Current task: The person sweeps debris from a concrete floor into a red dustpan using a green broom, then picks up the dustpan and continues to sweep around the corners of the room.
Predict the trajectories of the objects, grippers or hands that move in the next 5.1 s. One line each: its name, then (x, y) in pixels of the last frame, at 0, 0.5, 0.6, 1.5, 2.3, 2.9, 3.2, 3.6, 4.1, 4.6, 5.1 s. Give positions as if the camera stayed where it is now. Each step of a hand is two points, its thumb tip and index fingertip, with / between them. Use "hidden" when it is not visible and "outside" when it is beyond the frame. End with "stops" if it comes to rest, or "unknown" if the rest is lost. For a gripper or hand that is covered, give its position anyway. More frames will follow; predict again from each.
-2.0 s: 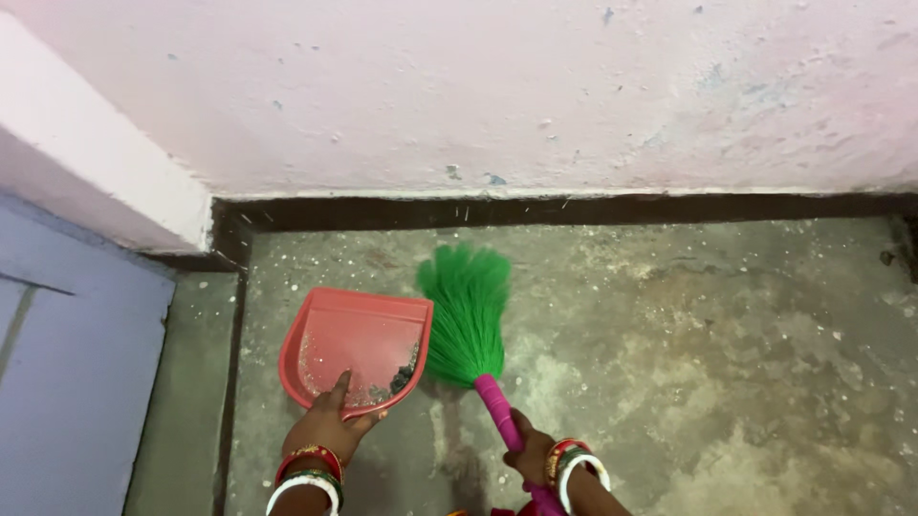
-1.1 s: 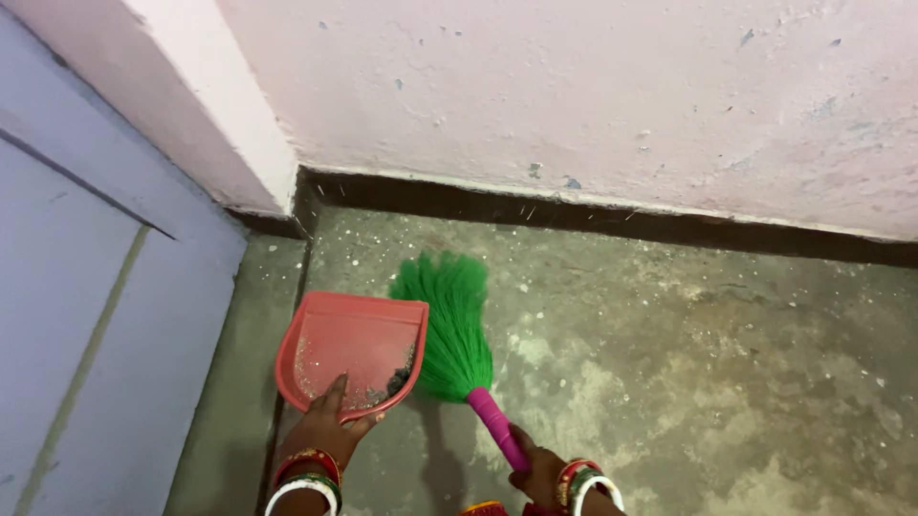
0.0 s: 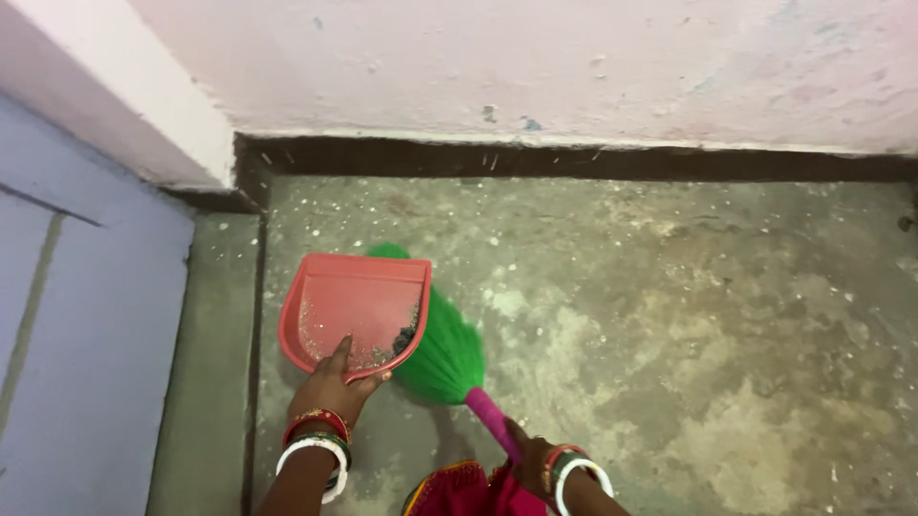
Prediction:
red dustpan: (357, 314) (396, 300) (403, 300) (475, 326) (517, 328) (540, 350) (542, 343) (544, 339) (530, 353) (555, 375) (525, 366)
green broom with pink handle: (450, 365) (474, 346) (459, 365) (563, 369) (597, 378) (615, 422) (575, 406) (615, 391) (560, 421) (629, 440) (528, 451)
left hand: (384, 376)/(343, 336) (422, 368)/(382, 327) (427, 370)/(387, 327) (490, 397)/(456, 346) (521, 404)/(496, 345) (530, 423)/(517, 363) (527, 415)/(516, 354) (528, 416)/(517, 352) (518, 430)/(505, 365) (542, 453)/(529, 385) (526, 446)/(502, 380)
right hand: (519, 468)/(510, 418) (502, 487)/(507, 424) (483, 488)/(488, 423) (529, 499)/(560, 454) (538, 479)/(584, 455) (548, 490)/(577, 474) (522, 470)/(555, 448) (558, 470)/(601, 447) (514, 504)/(547, 475) (568, 515)/(603, 499) (516, 512)/(545, 470)

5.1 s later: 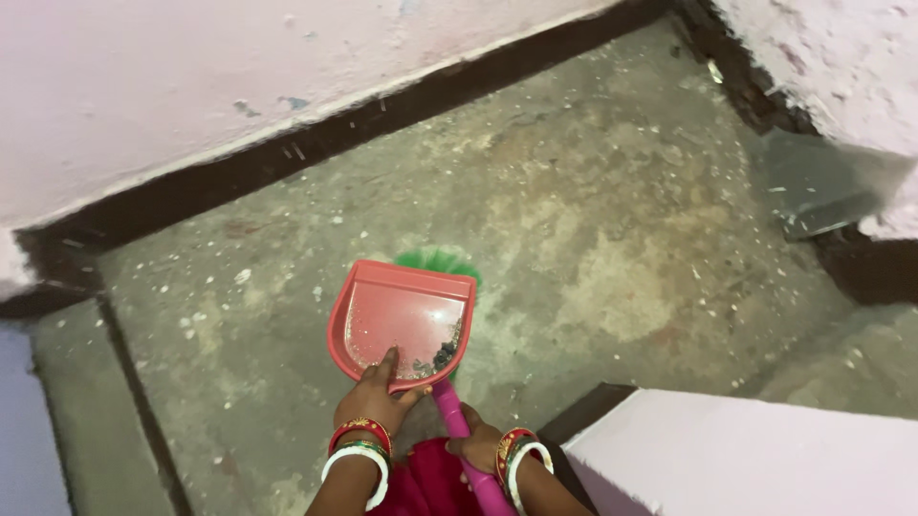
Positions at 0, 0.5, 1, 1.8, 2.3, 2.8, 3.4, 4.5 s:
red dustpan: (403, 322) (352, 372) (279, 419) (215, 476) (224, 502) outside outside (387, 413)
green broom with pink handle: (445, 393) (461, 331) (402, 388) (323, 385) (355, 482) (340, 400) outside (481, 398)
left hand: (430, 390)/(390, 346) (399, 428)/(346, 400) (336, 472)/(276, 452) outside/(220, 513) outside outside outside (436, 476)/(384, 439)
right hand: (452, 448)/(467, 401) (493, 429)/(500, 384) (471, 486)/(462, 431) (378, 470)/(371, 415) outside/(430, 475) (437, 466)/(404, 415) outside (537, 500)/(529, 446)

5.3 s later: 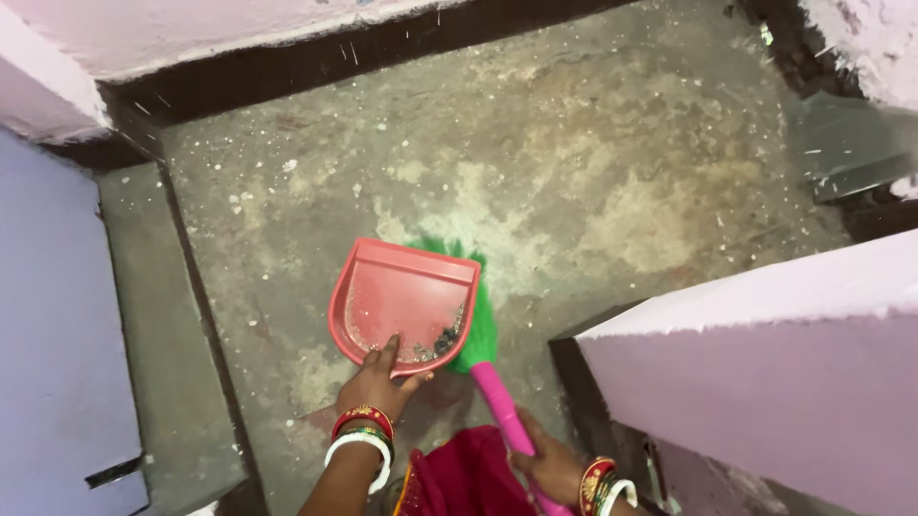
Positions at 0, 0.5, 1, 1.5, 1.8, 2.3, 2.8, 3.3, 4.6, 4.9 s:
red dustpan: (404, 304) (388, 315) (372, 315) (358, 326) (345, 323) (342, 321) (335, 317) (337, 312) (310, 302) (313, 285)
green broom with pink handle: (480, 347) (477, 340) (485, 325) (448, 357) (431, 347) (420, 402) (475, 286) (406, 355) (486, 276) (424, 262)
left hand: (428, 378)/(393, 333) (416, 387)/(378, 342) (402, 383)/(363, 342) (391, 397)/(352, 355) (380, 390)/(339, 351) (385, 379)/(339, 350) (381, 369)/(333, 346) (380, 365)/(333, 339) (344, 363)/(302, 330) (344, 353)/(305, 317)
right hand: (511, 451)/(514, 391) (484, 439)/(496, 396) (531, 447)/(537, 398) (456, 469)/(471, 423) (462, 460)/(466, 405) (488, 473)/(475, 430) (518, 386)/(513, 344) (456, 431)/(440, 395) (491, 372)/(504, 335) (440, 380)/(441, 340)

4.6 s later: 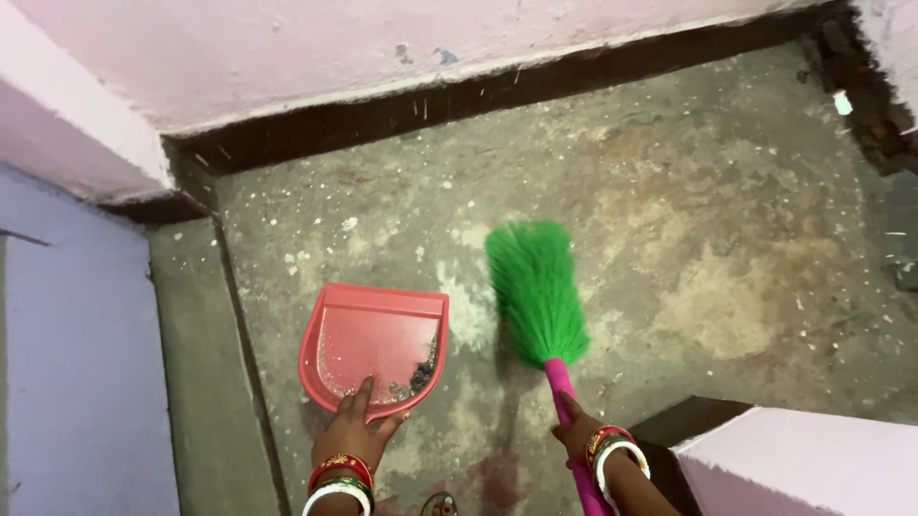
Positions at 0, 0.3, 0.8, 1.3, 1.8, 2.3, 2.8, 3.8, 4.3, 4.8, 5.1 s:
red dustpan: (374, 348) (379, 330) (388, 330) (461, 287) (470, 300) (474, 288) (476, 278) (521, 229) (565, 202) (591, 173) (607, 165)
green broom with pink handle: (546, 327) (485, 310) (534, 294) (527, 315) (618, 325) (568, 346) (627, 325) (634, 272) (660, 318) (681, 274) (716, 334)
left hand: (406, 414)/(365, 377) (407, 403)/(368, 364) (421, 398)/(380, 361) (482, 359)/(449, 316) (485, 371)/(458, 326) (490, 359)/(461, 315) (490, 347)/(464, 305) (515, 298)/(501, 249) (553, 271)/(538, 224) (582, 237)/(565, 194) (592, 223)/(580, 184)
right hand: (555, 432)/(567, 391) (501, 438)/(501, 394) (553, 396)/(554, 361) (532, 445)/(530, 402) (609, 428)/(620, 400) (549, 463)/(563, 423) (599, 430)/(614, 395) (577, 360)/(601, 349) (610, 362)/(626, 360) (608, 358)/(647, 351) (649, 356)/(667, 361)

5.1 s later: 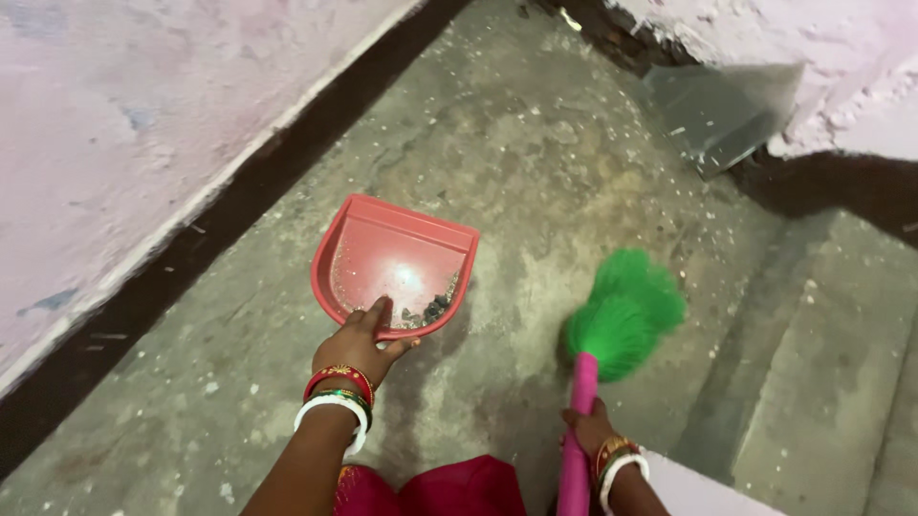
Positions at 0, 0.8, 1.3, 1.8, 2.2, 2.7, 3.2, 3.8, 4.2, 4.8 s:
red dustpan: (396, 265) (389, 267) (382, 263) (383, 255) (384, 255) (384, 252) (372, 252) (384, 229) (395, 233) (381, 248)
green broom with pink handle: (605, 341) (549, 277) (505, 238) (570, 236) (532, 245) (526, 202) (515, 231) (497, 228) (506, 220) (497, 242)
left hand: (418, 344)/(381, 299) (401, 324)/(376, 288) (396, 315)/(371, 284) (390, 298)/(373, 267) (393, 303)/(371, 269) (403, 298)/(378, 270) (387, 300)/(365, 269) (397, 276)/(370, 247) (401, 283)/(379, 250) (390, 290)/(368, 261)
right hand: (565, 407)/(583, 393) (509, 364)/(542, 337) (496, 315)/(519, 279) (586, 322)/(606, 290) (543, 330)/(558, 295) (565, 284)/(577, 247) (560, 319)/(565, 278) (511, 312)/(520, 274) (550, 301)/(555, 259) (550, 328)/(553, 287)

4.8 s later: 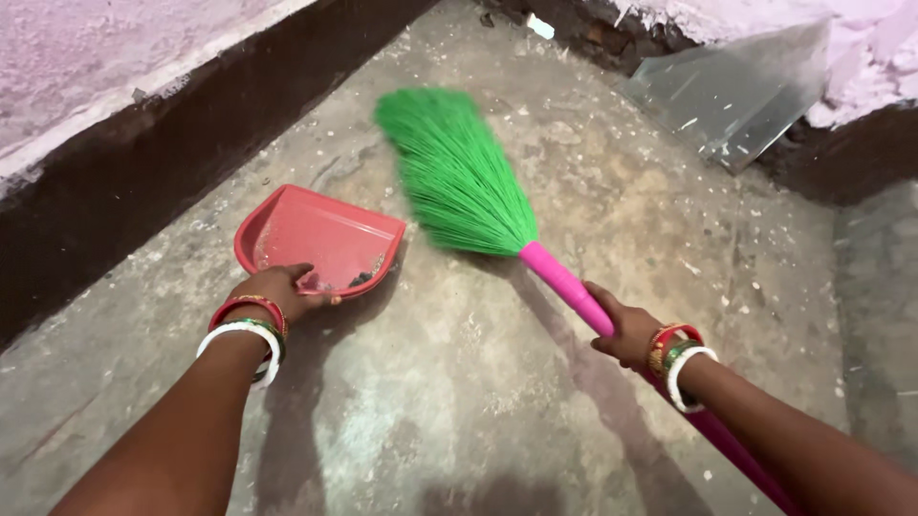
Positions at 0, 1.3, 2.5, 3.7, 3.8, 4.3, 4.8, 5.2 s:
red dustpan: (320, 241) (192, 172) (265, 211) (320, 267) (318, 268) (306, 269) (328, 286) (312, 287)
green broom with pink handle: (495, 221) (404, 269) (481, 233) (505, 214) (492, 223) (463, 194) (416, 251) (455, 233)
left hand: (335, 302)/(305, 264) (233, 273)/(192, 213) (278, 300)/(252, 239) (281, 327)/(286, 297) (279, 327)/(283, 294) (282, 324)/(277, 304) (317, 326)/(312, 310) (286, 344)/(278, 320)
right hand: (592, 344)/(587, 281) (534, 419)/(514, 329) (598, 354)/(585, 302) (570, 315)/(574, 266) (569, 318)/(568, 266) (558, 254)/(544, 207) (476, 359)/(485, 294) (520, 339)/(521, 273)

